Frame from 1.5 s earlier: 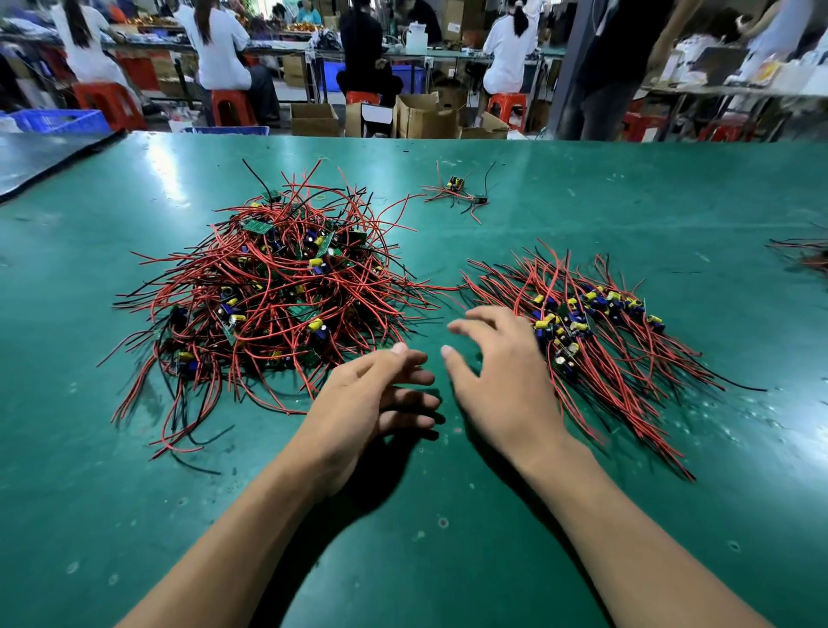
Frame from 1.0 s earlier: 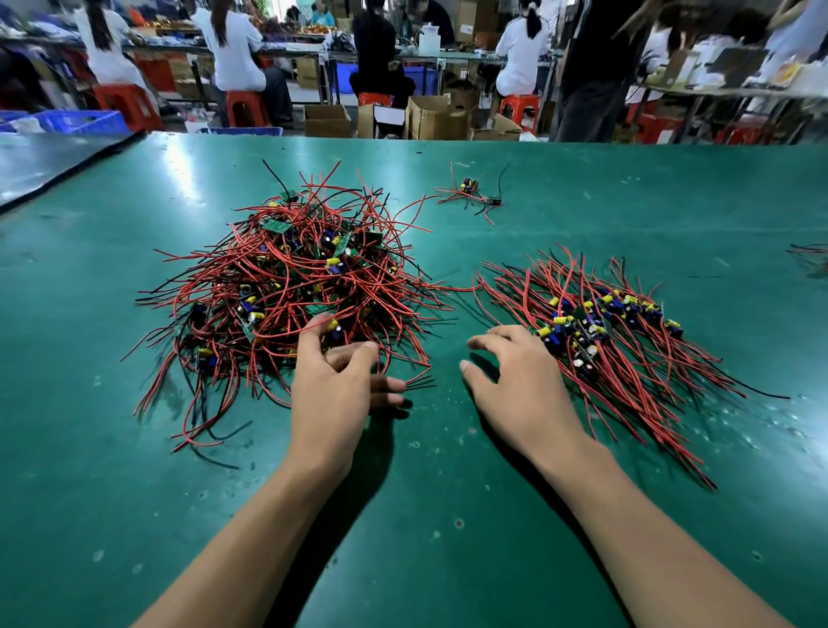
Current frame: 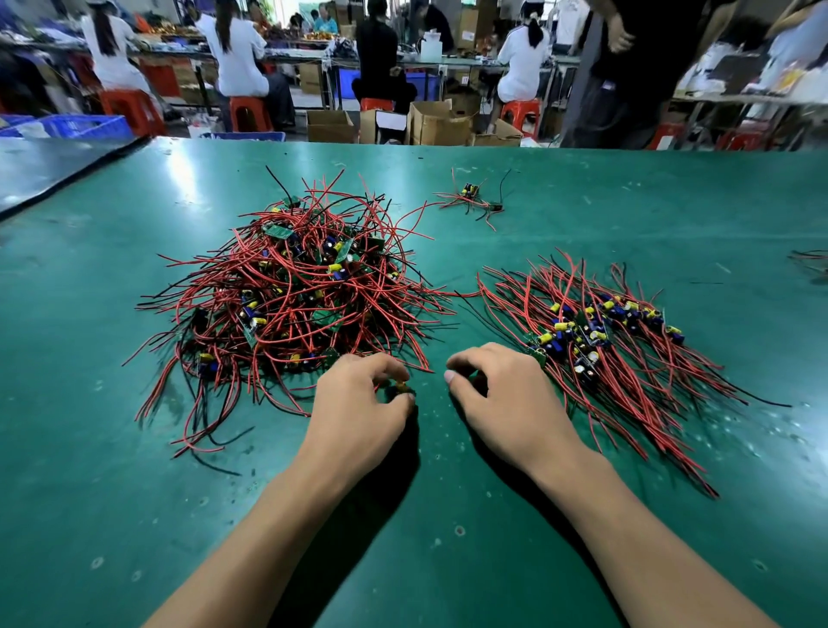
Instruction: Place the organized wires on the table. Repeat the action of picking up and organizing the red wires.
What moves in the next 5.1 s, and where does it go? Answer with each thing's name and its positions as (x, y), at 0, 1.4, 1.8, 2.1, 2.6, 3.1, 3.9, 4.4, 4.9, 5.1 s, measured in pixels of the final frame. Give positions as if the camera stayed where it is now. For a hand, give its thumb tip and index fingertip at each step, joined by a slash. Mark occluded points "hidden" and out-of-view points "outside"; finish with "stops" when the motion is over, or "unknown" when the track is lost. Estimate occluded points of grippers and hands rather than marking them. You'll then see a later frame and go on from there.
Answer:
small circuit board with red and black wires: (395, 387) (451, 364) (457, 368) (439, 391) (430, 405) (425, 406) (440, 416) (432, 414) (439, 423) (439, 423)
left hand: (409, 392)/(412, 374) (453, 389)/(451, 402) (461, 367)/(462, 389) (443, 369)/(446, 385) (444, 379)/(454, 393) (434, 377)/(449, 393) (452, 388)/(460, 406) (442, 385)/(450, 408) (450, 397)/(460, 418) (450, 398)/(460, 418)
right hand: (447, 373)/(445, 369) (462, 352)/(448, 328) (462, 345)/(466, 336) (441, 367)/(448, 361) (442, 356)/(462, 361) (429, 362)/(430, 370) (480, 318)/(508, 338) (438, 349)/(444, 366) (492, 315)/(507, 359) (498, 313)/(516, 355)

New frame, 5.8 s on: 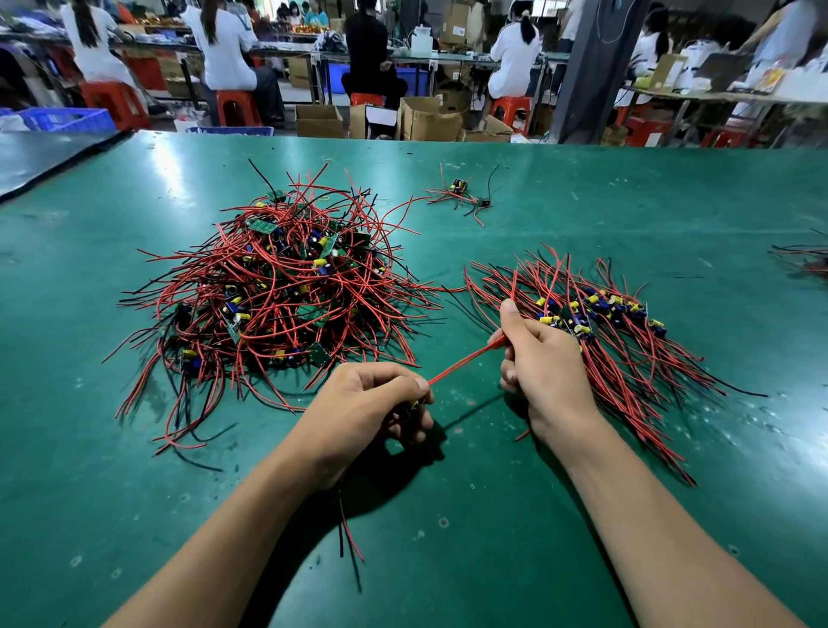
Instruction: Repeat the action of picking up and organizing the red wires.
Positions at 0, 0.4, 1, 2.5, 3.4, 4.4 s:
small circuit board with red and black wires: (410, 412) (408, 404) (418, 411) (409, 351) (430, 382) (408, 403)
left hand: (423, 387)/(432, 406) (418, 377)/(427, 390) (431, 388)/(439, 407) (401, 333)/(409, 374) (431, 383)/(439, 380) (424, 375)/(432, 389)
right hand: (504, 298)/(493, 345) (426, 348)/(418, 367) (486, 311)/(490, 320) (422, 341)/(427, 389) (426, 360)/(413, 355) (416, 364)/(411, 360)

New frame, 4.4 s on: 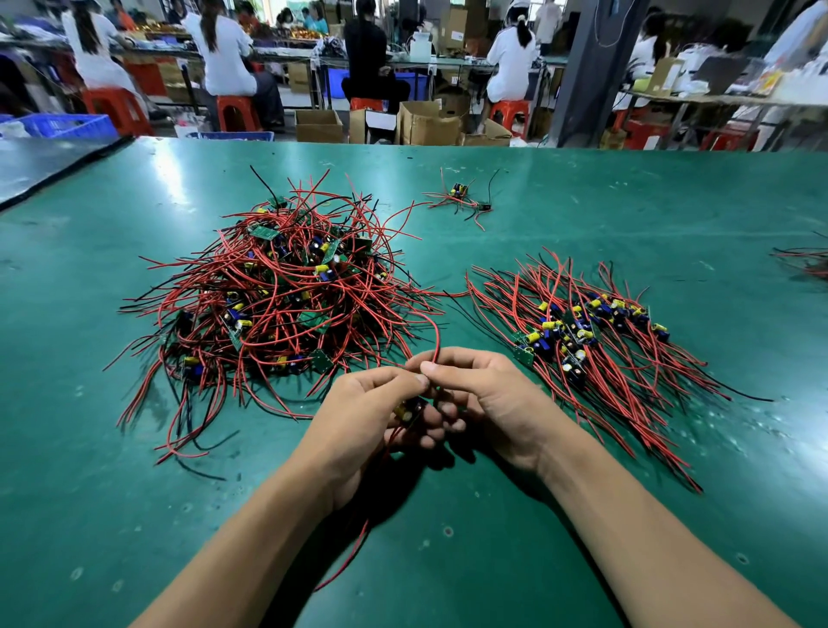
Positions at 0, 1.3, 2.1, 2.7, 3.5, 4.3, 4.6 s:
small circuit board with red and black wires: (410, 410) (406, 408) (418, 417) (420, 424) (399, 413) (410, 416) (409, 416)
left hand: (426, 382)/(435, 396) (427, 381)/(435, 396) (439, 392)/(440, 407) (440, 398)/(444, 414) (425, 386)/(432, 405) (434, 394)/(439, 411) (434, 395)/(436, 410)
right hand: (418, 371)/(413, 367) (418, 358)/(445, 368) (461, 329)/(493, 338) (491, 316)/(505, 343) (424, 363)/(426, 360) (483, 309)/(505, 324) (488, 305)/(511, 332)

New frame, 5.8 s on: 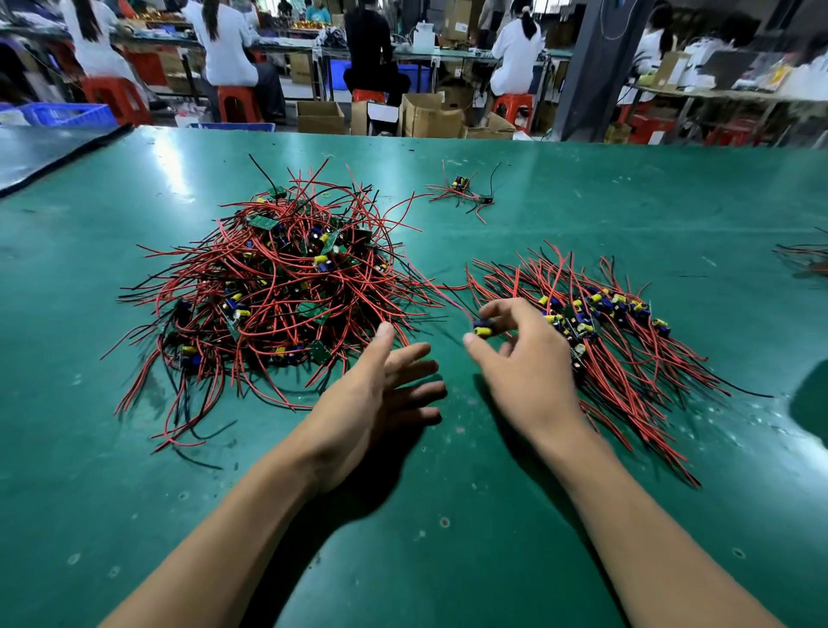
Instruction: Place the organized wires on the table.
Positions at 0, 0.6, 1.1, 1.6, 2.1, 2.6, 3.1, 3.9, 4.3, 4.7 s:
small circuit board with red and black wires: (486, 329) (530, 333) stops
small circuit board with red and black wires: (320, 352) hidden hidden hidden (352, 371) (416, 350) (418, 367) (432, 402) (432, 423) (409, 410)
left hand: (391, 328)/(435, 349) (355, 348)/(340, 340) (352, 343)/(321, 296) (303, 302)/(353, 322) (439, 354)/(464, 432) (456, 394)/(485, 417) (414, 343)/(446, 370) (443, 381)/(451, 380) (447, 390)/(469, 402) (432, 376)/(442, 391)
right hand: (475, 334)/(485, 316) (445, 363)/(459, 344) (422, 370)/(433, 351) (424, 367)/(433, 355) (425, 385)/(418, 346) (413, 349)/(407, 338) (420, 360)/(424, 348) (420, 347)/(429, 355) (432, 336)/(451, 349) (416, 364)/(408, 359)

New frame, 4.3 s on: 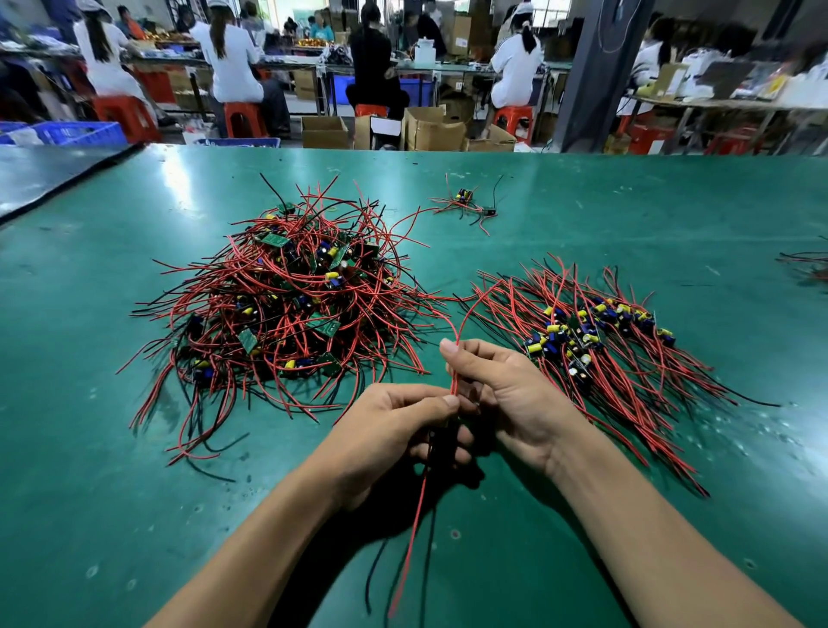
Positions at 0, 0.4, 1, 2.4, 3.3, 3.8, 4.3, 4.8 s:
small circuit board with red and black wires: (442, 434) (419, 422) (436, 427) (439, 447) (406, 349) (422, 394) (440, 437) (421, 435)
left hand: (456, 401)/(477, 413) (441, 387)/(451, 402) (453, 397)/(467, 419) (465, 415)/(467, 446) (390, 332)/(396, 338) (425, 346)/(448, 379) (451, 414)/(442, 395) (434, 387)/(444, 409)
right hand: (441, 348)/(458, 361) (425, 376)/(416, 371) (477, 325)/(497, 329) (503, 322)/(521, 346) (412, 365)/(421, 390) (426, 371)/(429, 406) (441, 348)/(443, 374) (424, 365)/(424, 392)

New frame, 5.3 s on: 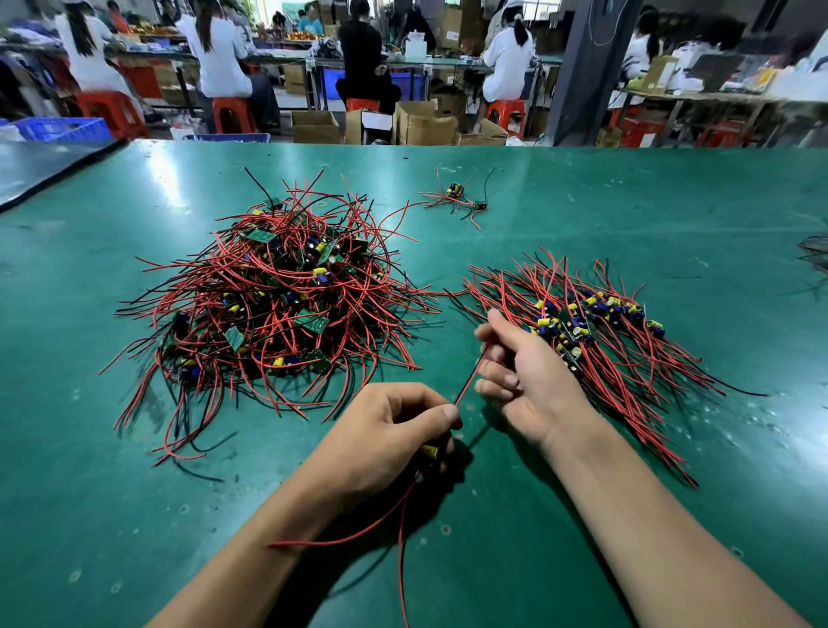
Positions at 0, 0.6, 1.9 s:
small circuit board with red and black wires: (428, 454) (409, 437) (469, 320)
left hand: (453, 408)/(454, 430) (425, 382)/(433, 401) (399, 363)/(405, 347)
right hand: (485, 313)/(479, 336) (414, 357)/(411, 384) (469, 330)/(473, 309)

